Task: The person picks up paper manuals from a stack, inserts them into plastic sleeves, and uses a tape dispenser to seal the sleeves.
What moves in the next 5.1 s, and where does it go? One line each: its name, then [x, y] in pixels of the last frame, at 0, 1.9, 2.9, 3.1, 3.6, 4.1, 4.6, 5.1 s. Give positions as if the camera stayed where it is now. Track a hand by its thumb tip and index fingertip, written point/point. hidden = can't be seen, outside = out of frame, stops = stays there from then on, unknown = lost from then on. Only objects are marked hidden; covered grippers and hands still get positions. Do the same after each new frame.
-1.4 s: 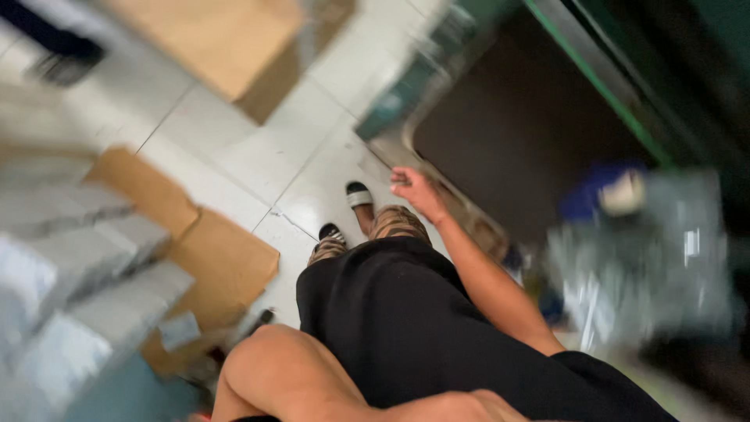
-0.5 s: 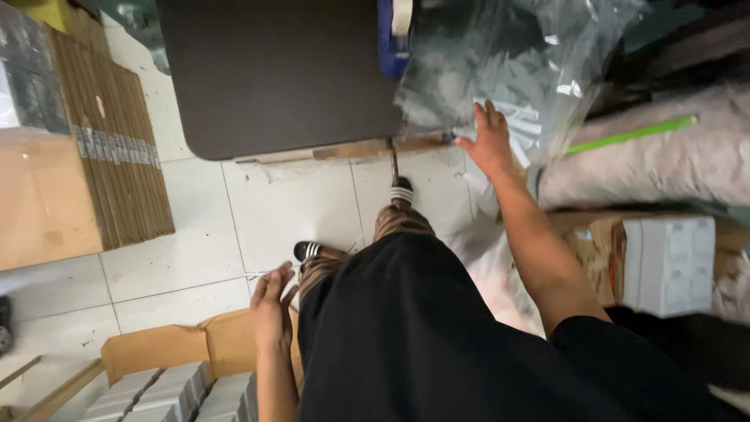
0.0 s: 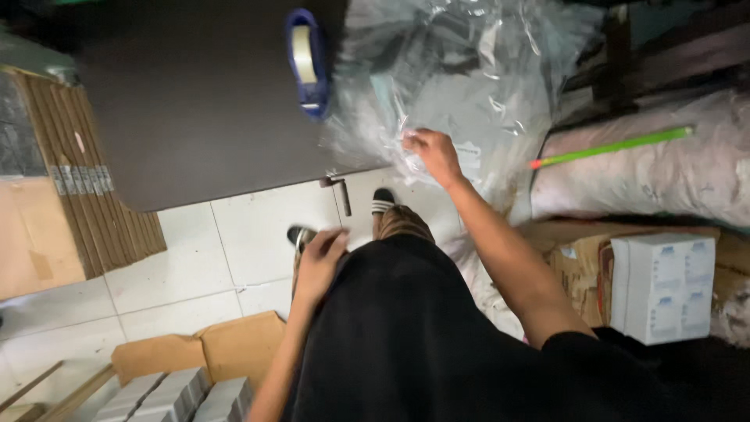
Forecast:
clear plastic sleeve: [463, 100] [509, 119] [159, 198] [175, 168] [158, 143] [174, 151] [152, 141] [189, 163]
left hand: [346, 235]/[345, 230] [421, 40]/[481, 92] [146, 275]/[142, 275] [150, 266]/[144, 269] [154, 197]/[138, 174] [160, 224]/[148, 192] [123, 179]/[105, 166] [135, 229]/[132, 225]
right hand: [400, 142]/[403, 139] [579, 373]/[519, 270] [173, 180]/[162, 146] [175, 159]/[152, 124] [181, 154]/[163, 117] [177, 66]/[174, 59] [92, 82]/[50, 59] [139, 172]/[131, 165]

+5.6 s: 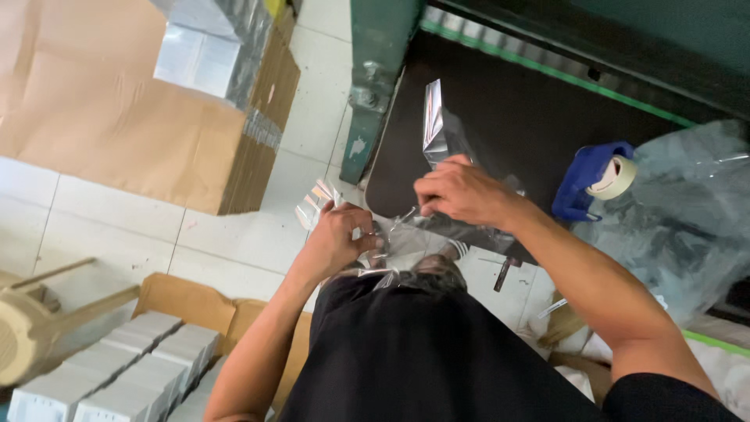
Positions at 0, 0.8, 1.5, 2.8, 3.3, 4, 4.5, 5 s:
clear plastic sleeve: [422, 211] [441, 223] [427, 247] [411, 181] [411, 185] [450, 158] [454, 157] [480, 166]
left hand: [382, 242]/[370, 240] [404, 284]/[398, 278] [407, 291]/[396, 306] [302, 179]/[302, 183] [330, 192]/[326, 196] [351, 166]/[340, 163] [470, 158]/[468, 109] [496, 143]/[487, 99]
right hand: [419, 215]/[427, 209] [445, 264]/[446, 245] [430, 267]/[422, 243] [522, 262]/[527, 264] [495, 255]/[511, 249] [586, 133]/[601, 131] [500, 240]/[503, 238] [493, 228]/[515, 206]

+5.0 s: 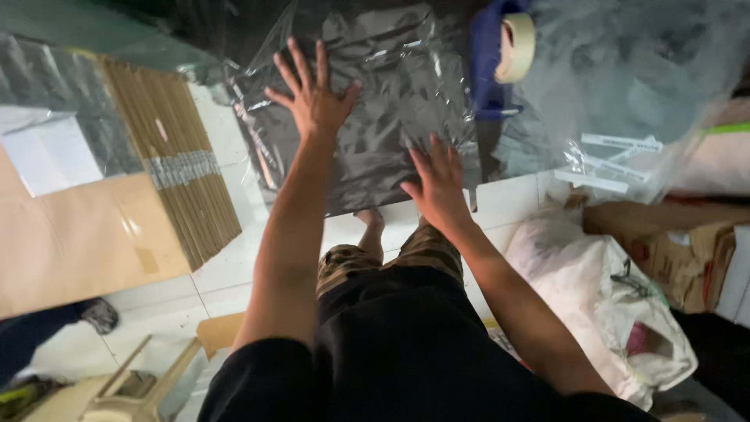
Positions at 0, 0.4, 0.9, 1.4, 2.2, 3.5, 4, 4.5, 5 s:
clear plastic sleeve: [369, 111] [353, 110] stops
left hand: [361, 84]/[318, 40] [312, 162]/[269, 133] [265, 223]/[215, 213] [321, 334]/[335, 335] outside outside outside outside outside
right hand: [406, 182]/[415, 149] [388, 181]/[400, 135] [385, 205]/[399, 149] [335, 289]/[308, 266] outside outside outside outside outside

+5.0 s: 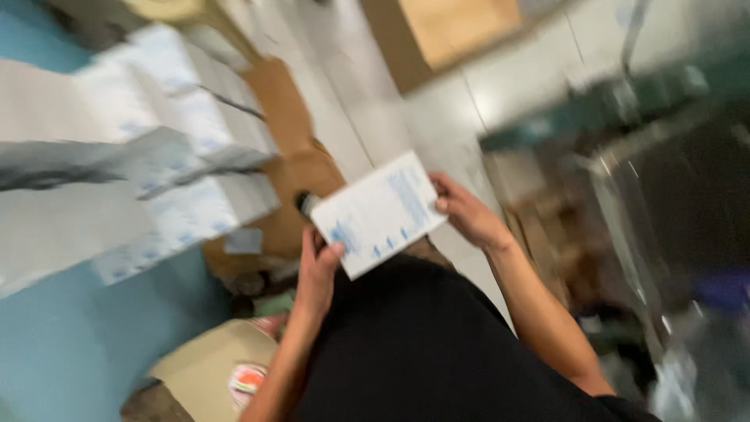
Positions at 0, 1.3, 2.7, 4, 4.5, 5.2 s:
stack of white and blue paper manuals: [379, 213] [744, 211] outside [743, 222] [743, 247] [701, 236]
left hand: [345, 245]/[329, 222] [736, 220]/[692, 201] outside outside outside [722, 214]/[713, 205]
right hand: [435, 207]/[418, 183] outside/[749, 194] outside/[733, 220] [718, 239]/[705, 247] [730, 264]/[709, 269] [696, 251]/[667, 257]

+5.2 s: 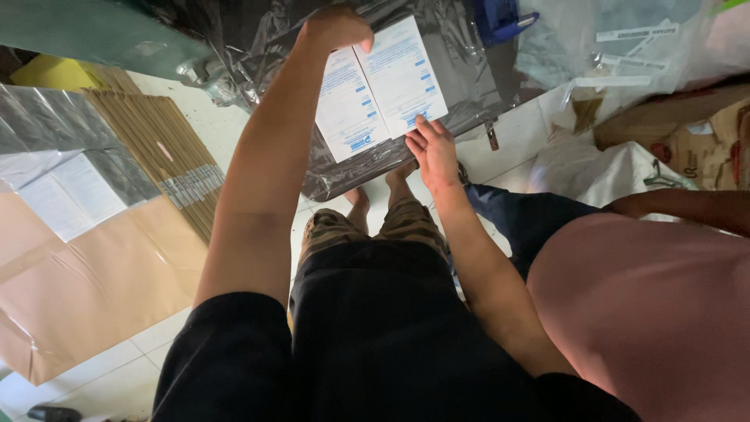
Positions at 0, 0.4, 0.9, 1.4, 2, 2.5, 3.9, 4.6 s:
stack of white and blue paper manuals: [348, 105] [348, 105] [348, 105] [334, 100] [339, 102] [337, 101] [343, 97] [343, 97]
left hand: [368, 50]/[356, 45] [364, 47]/[356, 35] [302, 51]/[264, 40] [306, 89]/[313, 99] [301, 105]/[325, 106] [300, 110]/[325, 112] [319, 230]/[312, 213] [276, 194]/[268, 182]
right hand: [419, 118]/[428, 117] [413, 116]/[411, 113] [458, 81]/[466, 71] [414, 55]/[429, 49] [439, 49]/[418, 57] [421, 57]/[427, 54] [473, 146]/[483, 145] [473, 122]/[451, 61]

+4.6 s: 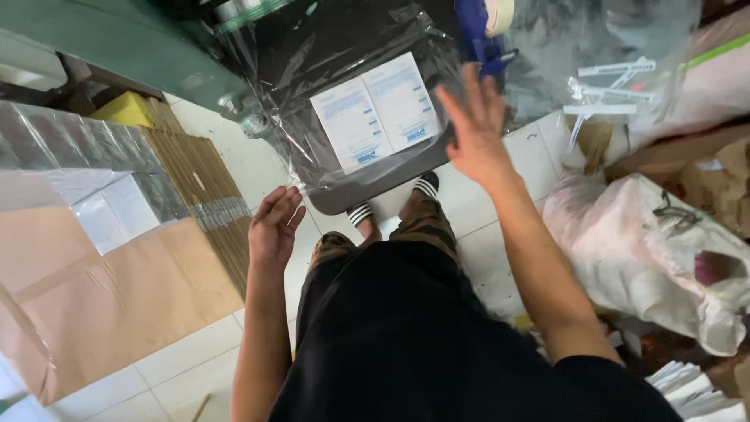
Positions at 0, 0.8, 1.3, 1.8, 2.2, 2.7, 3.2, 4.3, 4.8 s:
clear plastic sleeve: [357, 94] [359, 72] [359, 70] [364, 73] [367, 69] [361, 72] [363, 77] [352, 63] [355, 67]
stack of white and blue paper manuals: [350, 124] [352, 128] [355, 125] [354, 137] [356, 135] [357, 136] [353, 140] [346, 125] [351, 132]
left hand: [288, 201]/[282, 191] [370, 124]/[349, 96] [367, 117]/[352, 97] [365, 121]/[363, 92] [364, 122]/[365, 84] [365, 119]/[364, 83] [363, 121]/[363, 88] [358, 112]/[325, 74] [362, 113]/[354, 96]
right hand: [459, 141]/[437, 90] [400, 98]/[402, 91] [398, 92]/[398, 83] [421, 160]/[416, 161] [405, 142]/[398, 145] [479, 98]/[487, 53] [484, 112]/[488, 107] [394, 106]/[383, 49] [387, 103]/[367, 75]

